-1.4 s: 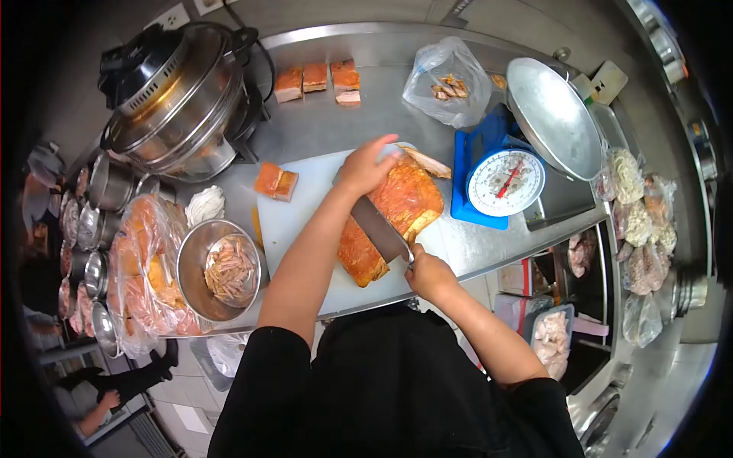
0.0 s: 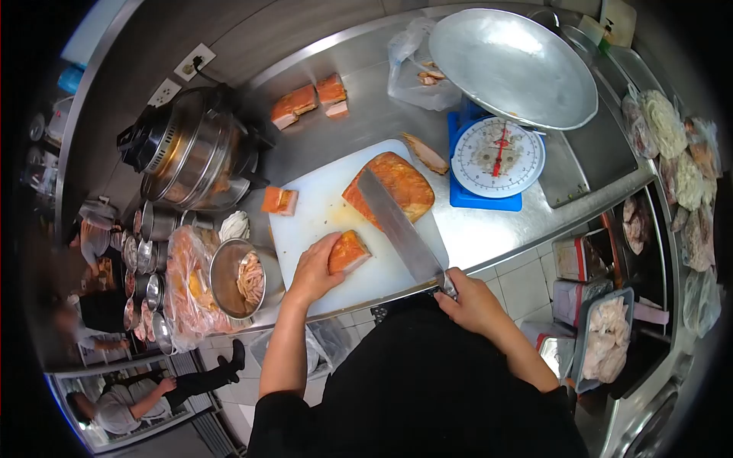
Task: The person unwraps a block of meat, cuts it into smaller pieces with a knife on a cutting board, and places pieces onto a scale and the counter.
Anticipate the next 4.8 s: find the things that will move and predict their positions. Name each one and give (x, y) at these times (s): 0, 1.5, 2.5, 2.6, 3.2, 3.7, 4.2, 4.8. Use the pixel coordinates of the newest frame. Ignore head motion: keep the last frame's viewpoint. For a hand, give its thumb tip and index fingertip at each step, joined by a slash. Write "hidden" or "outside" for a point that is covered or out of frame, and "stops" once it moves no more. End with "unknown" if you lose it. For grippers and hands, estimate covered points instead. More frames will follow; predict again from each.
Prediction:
large kitchen knife: (403, 235) (388, 257) (408, 245) (405, 246) (361, 278) (354, 276) (349, 275) (342, 275)
left hand: (344, 271)/(338, 232) (320, 255)/(317, 248) (323, 210)/(351, 212) (324, 210)/(351, 212) (319, 209)/(351, 213) (317, 209)/(350, 213) (319, 241)/(320, 237) (330, 252)/(329, 245)
right hand: (437, 294)/(445, 280) (419, 305)/(426, 288) (427, 313)/(439, 300) (427, 316)/(438, 302) (402, 335)/(410, 319) (396, 332)/(406, 317) (390, 329)/(402, 317) (383, 332)/(395, 320)

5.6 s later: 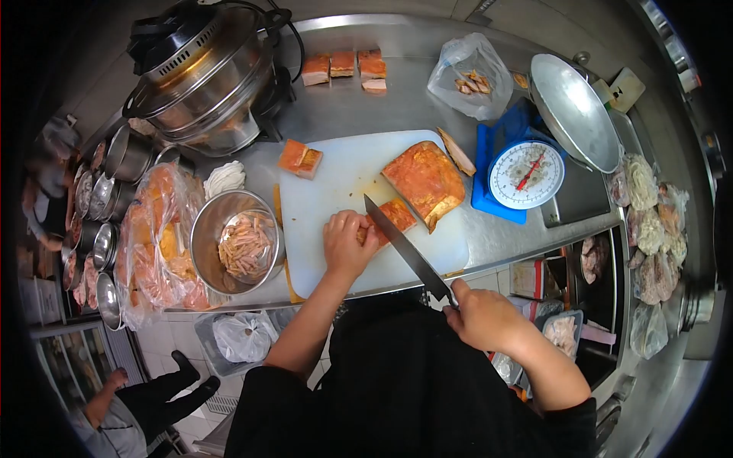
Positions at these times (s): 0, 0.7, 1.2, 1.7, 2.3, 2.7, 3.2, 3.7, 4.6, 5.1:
large kitchen knife: (408, 248) (384, 223) (396, 238) (382, 226) (378, 219) (451, 210) (507, 256) (516, 242) (518, 248) (530, 251)
thick strip of pork belly: (376, 230) (375, 228) (377, 228) (378, 224) (378, 239) (342, 235) (340, 242) stops
square chunk of pork belly: hidden hidden hidden hidden (400, 217) (400, 217) (416, 212) (573, 115) (572, 116) (577, 57)
left hand: (369, 228)/(363, 222) (370, 229)/(366, 224) (368, 227)/(365, 224) (370, 227)/(366, 222) (381, 242)/(374, 224) (352, 241)/(338, 213) (434, 211)/(411, 174) (582, 122)/(574, 89) (577, 118)/(574, 84) (579, 75)/(573, 29)
right hand: (450, 308)/(462, 297) (418, 270)/(423, 253) (435, 290)/(439, 270) (420, 275)/(422, 260) (412, 264)/(412, 252) (478, 275)/(476, 257) (518, 310)/(518, 300) (525, 308)/(524, 294) (529, 305)/(527, 290) (542, 302)/(539, 292)

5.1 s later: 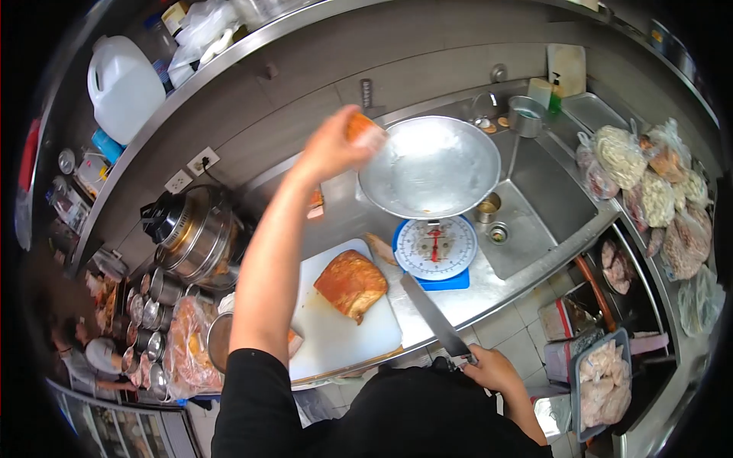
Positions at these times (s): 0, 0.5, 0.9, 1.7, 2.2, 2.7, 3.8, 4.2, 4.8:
large kitchen knife: (436, 319) (415, 313) (417, 316) (414, 322) (426, 333) (421, 332) (359, 332) (338, 336) (327, 336)
square chunk of pork belly: (364, 131) (346, 215) (338, 204) (324, 186) stops
long thin pork offcut: (381, 248) (381, 248) (381, 248) (391, 248) (384, 240) (356, 231) (321, 333) stops
left hand: (368, 148)/(353, 105) (350, 209)/(337, 201) (336, 181)/(327, 177) (384, 252)/(391, 244) (382, 242)/(385, 235) (357, 233)/(355, 228) (311, 348)/(306, 341) stops
right hand: (463, 366)/(465, 355) (429, 360)/(439, 354) (416, 364)/(425, 361) (431, 367)/(443, 362) (441, 381)/(452, 375) (437, 379)/(448, 373) (395, 364)/(398, 349) (366, 359)/(374, 352) (353, 362)/(365, 357)

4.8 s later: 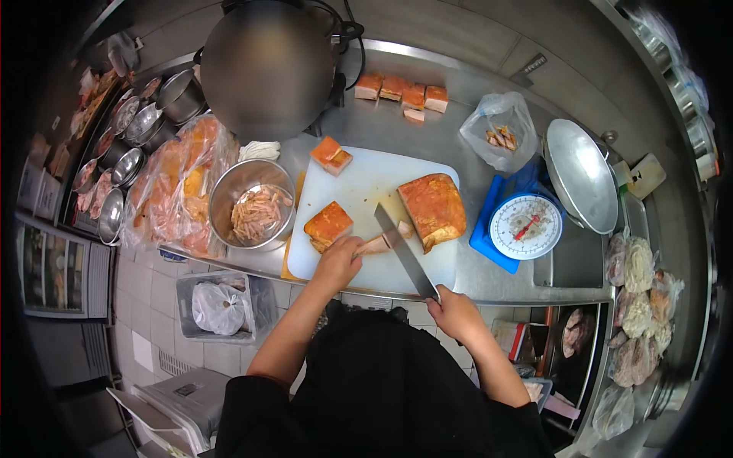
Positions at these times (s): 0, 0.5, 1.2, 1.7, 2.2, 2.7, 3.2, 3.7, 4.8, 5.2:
large kitchen knife: (407, 254) (422, 251) (469, 276) (477, 287) (478, 274) (418, 258) (419, 257) (420, 258) (398, 239) (382, 222)
thick strip of pork belly: (329, 226) (329, 226) (329, 226) (329, 226) (329, 226) (345, 234) (360, 237) (374, 235) stops
left hand: (360, 254)/(361, 243) (377, 246)/(375, 234) (405, 224)/(392, 219) (518, 98)/(503, 105) (429, 133)/(421, 132) (357, 214)/(333, 206) (361, 223)/(342, 237) (369, 221)/(367, 215) (368, 227)/(366, 214) (363, 223)/(363, 214)
right hand: (430, 298)/(438, 296) (437, 298)/(440, 298) (469, 320)/(468, 326) (474, 330)/(473, 335) (485, 322)/(483, 324) (437, 306)/(445, 295) (437, 310)/(443, 300) (438, 308)/(445, 296) (428, 287)/(436, 279) (407, 267)/(416, 258)

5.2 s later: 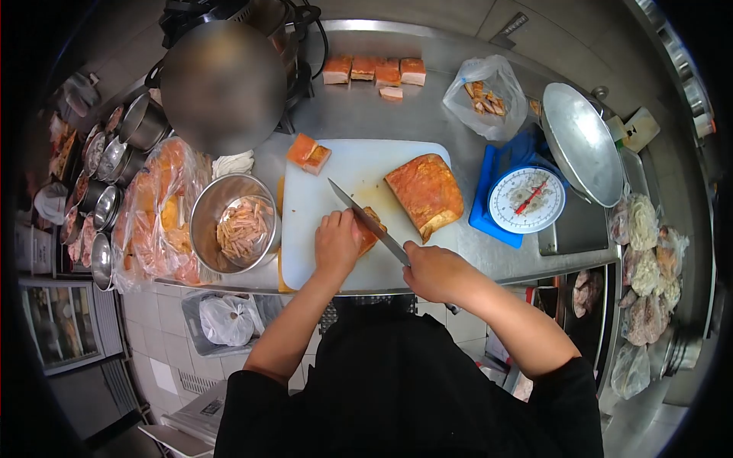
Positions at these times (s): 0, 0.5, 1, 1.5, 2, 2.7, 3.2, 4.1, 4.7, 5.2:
large kitchen knife: (372, 224) (385, 235) (368, 215) (385, 230) (421, 237) (419, 244) (406, 243) (394, 240) (393, 234) (387, 223)
thick strip of pork belly: (364, 231) (366, 233) (369, 234) (360, 239) (354, 236) (349, 229) (364, 246) (358, 243) stops
small pork trimming: hidden hidden hidden (376, 220) (384, 215) (397, 208) (398, 214) stops
left hand: (353, 223)/(350, 214) (357, 223)/(354, 213) (361, 223)/(358, 212) (353, 222)/(350, 212) (353, 222)/(355, 216) (347, 206)/(341, 207) (359, 233)/(356, 226) stops
right hand: (406, 271)/(414, 258) (420, 281)/(424, 266) (402, 257)/(403, 248) (416, 263)/(413, 256) (446, 277)/(449, 271) (445, 291)/(449, 280) (445, 297)/(445, 284) (440, 293)/(438, 282) (433, 284)/(432, 275) (425, 269)/(418, 256)

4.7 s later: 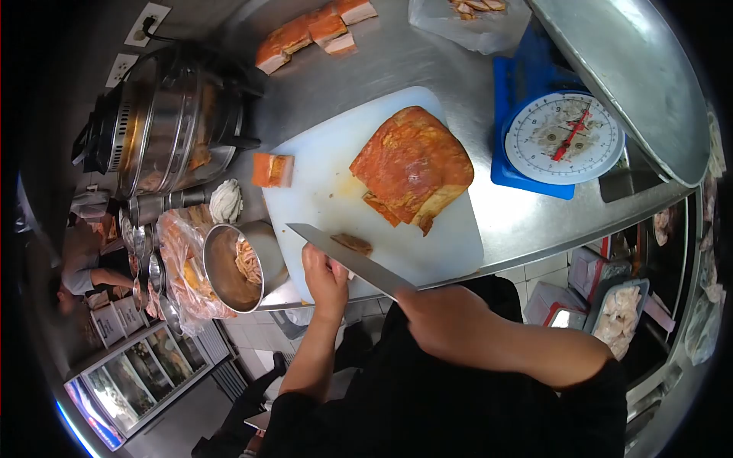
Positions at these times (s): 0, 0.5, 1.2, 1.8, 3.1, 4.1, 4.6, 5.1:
large kitchen knife: (353, 262) (344, 249) (370, 237) (384, 245) (423, 251) (363, 224) (362, 253) (359, 263)
thick strip of pork belly: (348, 252) (350, 254) (347, 259) (299, 240) (286, 227) stops
thin pork slice: hidden hidden (367, 217) (372, 226) (373, 250) (362, 247) (351, 242) (348, 247)
left hand: (340, 256)/(330, 241) (337, 252)/(330, 242) (328, 257)/(325, 252) (310, 255)/(283, 238) (363, 252)/(357, 245) (349, 252)/(347, 244) (336, 246)/(328, 244) (335, 255)/(330, 254)
right hand: (415, 314)/(414, 300) (404, 295)/(395, 278) (427, 276)/(423, 261) (439, 293)/(438, 271) (461, 324)/(470, 306) (410, 288)/(418, 266) (420, 331)/(428, 313) (421, 338)/(427, 316)

